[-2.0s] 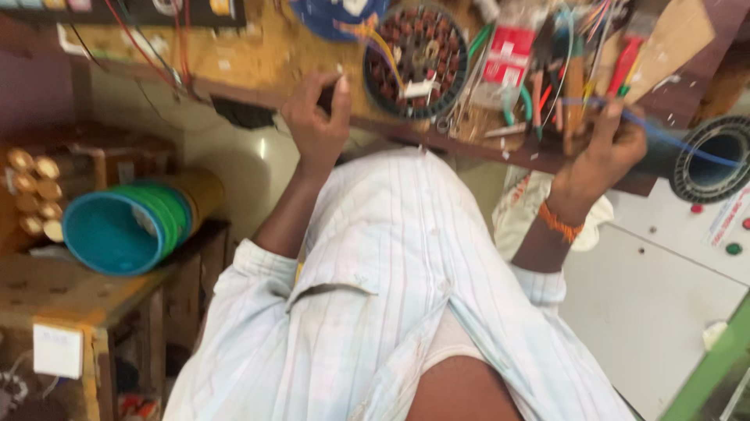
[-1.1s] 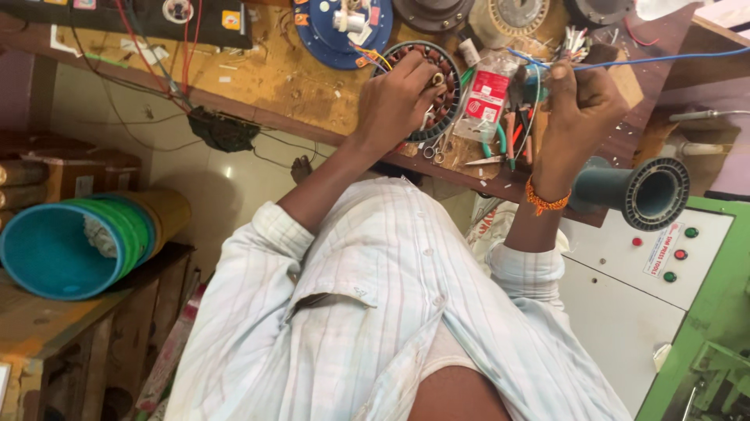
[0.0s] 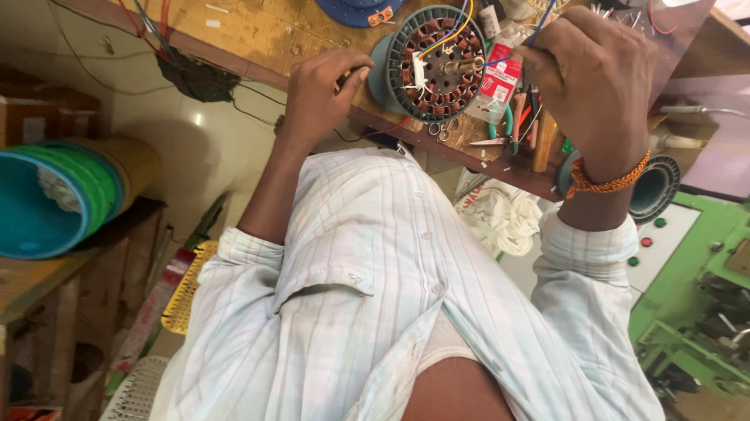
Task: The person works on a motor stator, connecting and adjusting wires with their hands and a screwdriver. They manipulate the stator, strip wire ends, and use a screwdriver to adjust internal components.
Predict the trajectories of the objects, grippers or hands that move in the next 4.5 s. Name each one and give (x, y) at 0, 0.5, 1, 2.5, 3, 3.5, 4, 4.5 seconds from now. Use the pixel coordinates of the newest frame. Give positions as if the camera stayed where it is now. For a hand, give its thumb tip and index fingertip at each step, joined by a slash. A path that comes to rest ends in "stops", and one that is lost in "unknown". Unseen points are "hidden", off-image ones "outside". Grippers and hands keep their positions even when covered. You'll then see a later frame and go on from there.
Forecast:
copper-wound motor stator: (439, 63) (439, 63) (438, 84) (450, 93) (456, 81) (452, 84) (448, 76) (442, 75)
blue wire: (544, 20) (512, 12) (523, 13) (565, 92) (542, 106) (515, 75) (521, 75) (507, 69)
left hand: (367, 71)/(367, 61) (362, 64)/(365, 56) (495, 48)/outside (440, 74)/(453, 63) (438, 80)/(436, 67) (434, 78)/(428, 69) (433, 75)/(437, 56) (432, 56)/(432, 36)
right hand: (532, 60)/(546, 54) (506, 60)/(530, 63) (494, 67)/(494, 66) (503, 82)/(508, 82) (500, 79)/(508, 79) (480, 67)/(504, 82) (488, 75)/(497, 82) (489, 63)/(492, 70)

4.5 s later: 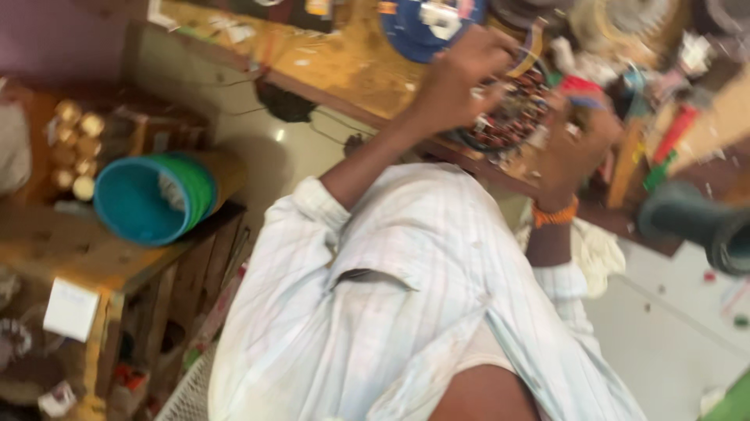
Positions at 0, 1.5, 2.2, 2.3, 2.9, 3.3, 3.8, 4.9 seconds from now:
copper-wound motor stator: (511, 105) (510, 124) (510, 125) (510, 125) (510, 126) (509, 124) (516, 122) (519, 119)
blue wire: (580, 101) (540, 124) (532, 120) (535, 120) (537, 120) (538, 119) (535, 117) (542, 113)
left hand: (502, 88)/(502, 70) (539, 70)/(545, 59) unknown
right hand: (560, 95)/(564, 101) (542, 111)/(549, 101) (547, 106)/(545, 112) (549, 105)/(543, 109) (542, 95)/(551, 95) (544, 107)/(554, 97) (554, 88)/(549, 90) (555, 89)/(541, 98)

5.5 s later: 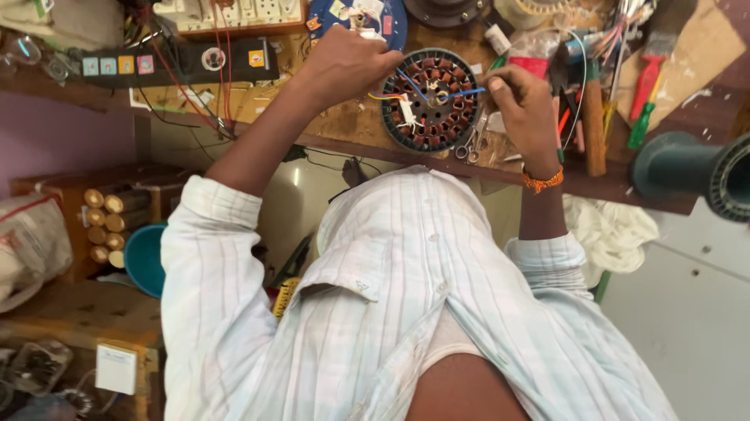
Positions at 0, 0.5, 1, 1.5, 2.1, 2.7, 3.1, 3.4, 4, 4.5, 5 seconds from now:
copper-wound motor stator: (430, 101) (430, 104) (428, 97) (423, 97) (418, 95) (412, 92) (410, 88) (410, 95) (409, 86) (406, 85) (422, 87)
blue wire: (468, 92) (475, 96) (483, 61) (483, 64) (482, 72) (479, 49) (485, 37) (485, 34) (516, 66) (529, 79) hidden
left hand: (385, 65)/(391, 57) (408, 83)/(399, 73) (414, 107)/(405, 92) (397, 97)/(397, 93) (401, 101)/(406, 86) (396, 95)/(398, 84) (397, 97)/(397, 85) (392, 101)/(395, 95) (388, 94)/(393, 88) (406, 89)/(409, 60) (422, 78)/(418, 36)
right hand: (495, 78)/(485, 81) (450, 90)/(444, 91) (496, 55)/(481, 59) (491, 59)/(480, 60) (437, 82)/(439, 80) (438, 67)/(436, 62) (437, 55)/(440, 53) (428, 51)/(433, 50) (440, 29)/(438, 30) (534, 82)/(526, 81) (432, 79)/(435, 65)

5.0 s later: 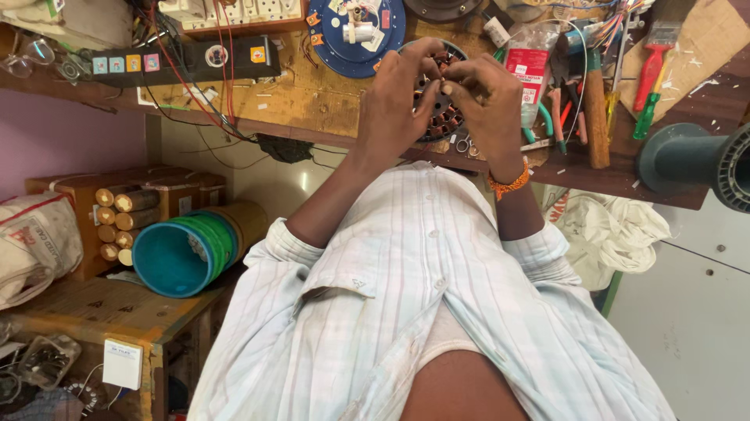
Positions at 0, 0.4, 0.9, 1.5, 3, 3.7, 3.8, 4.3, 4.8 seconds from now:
copper-wound motor stator: (438, 96) (437, 94) (443, 92) (441, 92) (439, 92) (433, 91) (432, 92) (399, 87) (399, 87)
left hand: (437, 86)/(435, 46) (435, 77)/(423, 20) (442, 82)/(429, 14) (435, 78)/(423, 31) (431, 60)/(422, 35) (436, 67)/(434, 74) (430, 63)/(426, 70) (400, 74)/(405, 84) (395, 86)/(397, 96)
right hand: (446, 86)/(449, 72) (443, 73)/(444, 71) (451, 75)/(448, 71) (448, 81)/(451, 81) (445, 97)/(454, 94) (454, 89)/(454, 94) (452, 89)/(452, 95) (435, 78)/(434, 74) (434, 67)/(440, 68)

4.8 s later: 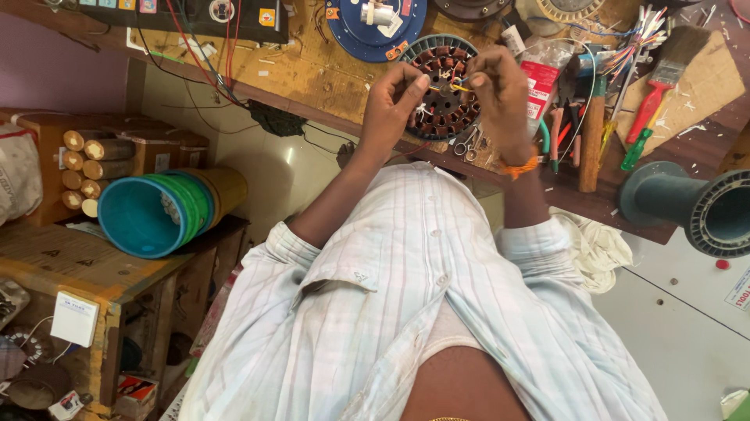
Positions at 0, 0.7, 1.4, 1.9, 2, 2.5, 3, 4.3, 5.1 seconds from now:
pair of red test leads: (241, 46) (241, 46) (241, 46) (261, 71) (276, 60) (280, 110) (396, 63) (439, 120) (449, 187)
left hand: (425, 79)/(423, 90) (464, 69)/(453, 66) (279, 68)/(284, 70) (266, 86)/(244, 78) (280, 81)/(247, 64) (315, 122)/(291, 87) (427, 65)/(442, 79) (310, 38)/(320, 33) (290, 88)/(300, 98)
right hand: (468, 66)/(473, 69) (476, 68)/(468, 68) (551, 96)/(546, 95) (511, 122)/(511, 112) (488, 132)/(485, 131) (431, 142)/(428, 141) (388, 156)/(382, 152) (600, 186)/(604, 173) (629, 240)/(625, 231)

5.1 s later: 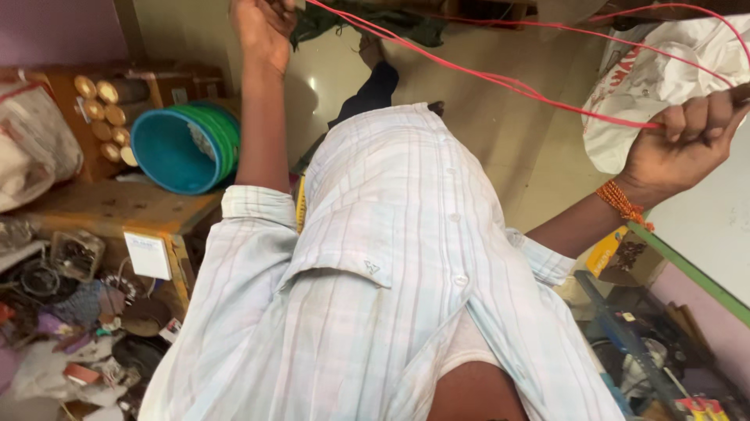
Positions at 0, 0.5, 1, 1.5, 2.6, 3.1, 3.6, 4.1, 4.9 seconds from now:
pair of red test leads: (480, 75) (453, 104) (502, 104) (470, 153) (454, 102) (481, 95) (467, 131) (561, 100) (634, 37)
right hand: (748, 109)/(744, 98) (656, 107)/(637, 94) (706, 206)/(715, 186) (704, 231)/(699, 207) (496, 153)/(479, 146) (489, 116)/(488, 101) (613, 103)/(604, 89) (708, 91)/(699, 87) outside

